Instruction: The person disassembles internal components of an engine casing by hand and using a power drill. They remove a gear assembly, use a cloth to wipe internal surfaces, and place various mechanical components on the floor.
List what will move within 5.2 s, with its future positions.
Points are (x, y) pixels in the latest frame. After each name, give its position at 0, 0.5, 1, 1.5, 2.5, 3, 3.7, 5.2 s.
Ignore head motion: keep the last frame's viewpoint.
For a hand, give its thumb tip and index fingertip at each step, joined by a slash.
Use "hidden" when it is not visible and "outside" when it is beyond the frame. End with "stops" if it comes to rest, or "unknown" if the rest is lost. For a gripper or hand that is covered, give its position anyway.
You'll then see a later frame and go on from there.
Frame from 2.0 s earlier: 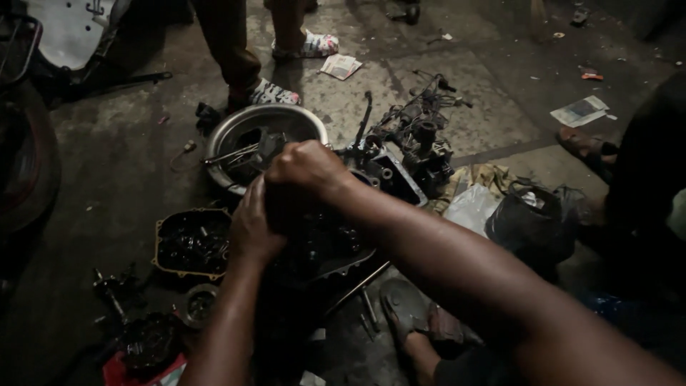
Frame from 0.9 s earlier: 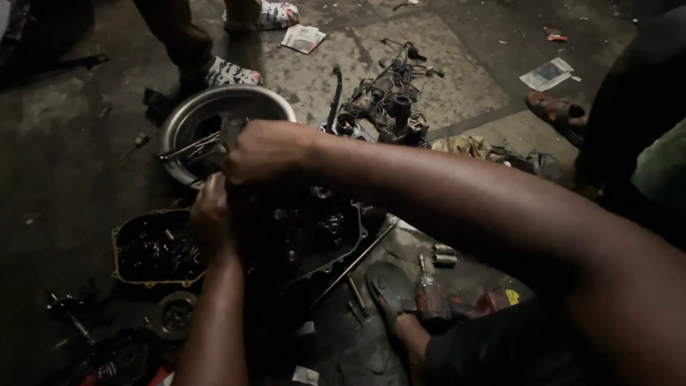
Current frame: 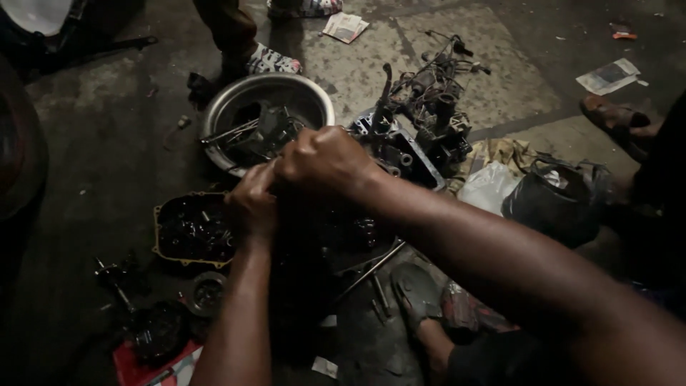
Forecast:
hex key with metal socket: hidden hidden hidden hidden (384, 328) (386, 334) (390, 345) (390, 345)
left hand: (268, 173)/(275, 157) (269, 178)/(276, 159) (277, 172)/(269, 163) (289, 177)/(279, 158) (281, 177)/(289, 157) (287, 184)/(293, 154) (300, 188)/(297, 163) (287, 181)/(292, 151)
right hand: (281, 163)/(305, 159) (273, 171)/(305, 161) (282, 164)/(293, 161) (296, 257)/(307, 231) (389, 353)/(389, 343) (376, 364)/(370, 353) (376, 363)/(373, 355) (383, 347)/(377, 344)

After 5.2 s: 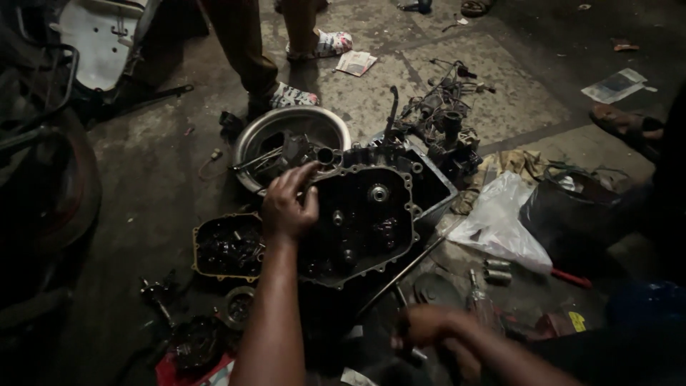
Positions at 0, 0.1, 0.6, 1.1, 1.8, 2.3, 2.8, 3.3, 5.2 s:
red cordless impact drill: (512, 322) (512, 322) (512, 322) (512, 322) (512, 322) (512, 322) (495, 307) (480, 287) hidden
left hand: (311, 191)/(314, 164) (304, 192)/(308, 159) (299, 179)/(300, 166) (318, 195)/(317, 175) (319, 198)/(321, 189) (321, 195)/(322, 185) (327, 196)/(326, 184) (339, 192)/(335, 185) (317, 178)/(302, 174)
right hand: (407, 349)/(402, 347) (400, 328)/(393, 326) (382, 267)/(372, 252) (387, 259)/(376, 250) (404, 368)/(402, 362) (406, 365)/(401, 361) (499, 313)/(500, 297) (474, 282)/(479, 250) unknown

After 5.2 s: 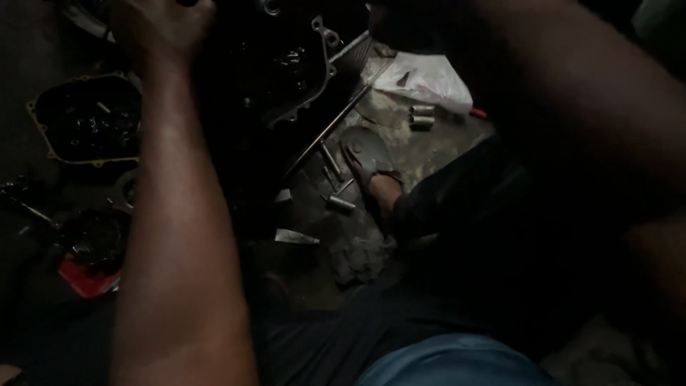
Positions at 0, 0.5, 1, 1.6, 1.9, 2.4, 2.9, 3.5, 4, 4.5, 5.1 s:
red cordless impact drill: hidden hidden outside (311, 7) (438, 42) (433, 144) (461, 120) stops
gray cloth rag: (359, 257) (359, 257) (359, 257) hidden hidden hidden hidden (338, 166) outside outside outside
left hand: (197, 4)/outside (203, 11)/(185, 9) (225, 8)/(211, 14) (230, 13)/outside outside (223, 6)/outside (221, 6)/outside outside outside outside (349, 31)/outside

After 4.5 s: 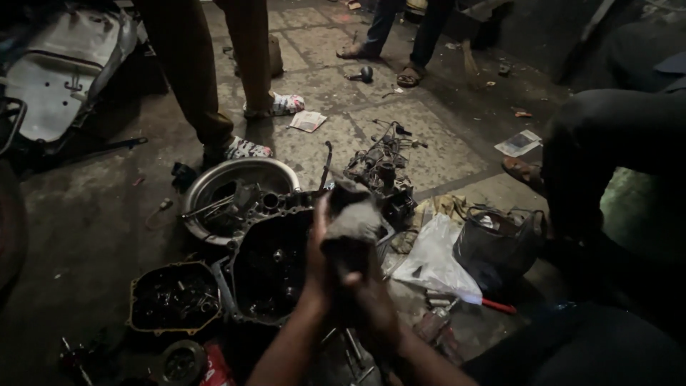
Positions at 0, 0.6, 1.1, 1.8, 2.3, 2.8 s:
gray cloth rag: (352, 225) (340, 224) (376, 270) (331, 230) (341, 252) (413, 237)
left hand: (347, 219)/(351, 204) (356, 257)/(359, 232) (403, 280)/(396, 248) (360, 238)/(349, 208) (410, 268)/(394, 223) (413, 260)/(398, 210)
right hand: (352, 272)/(350, 240) (348, 276)/(328, 241) (383, 220)/(412, 169) (328, 242)/(363, 180) (352, 245)/(345, 240) (418, 208)/(410, 199)

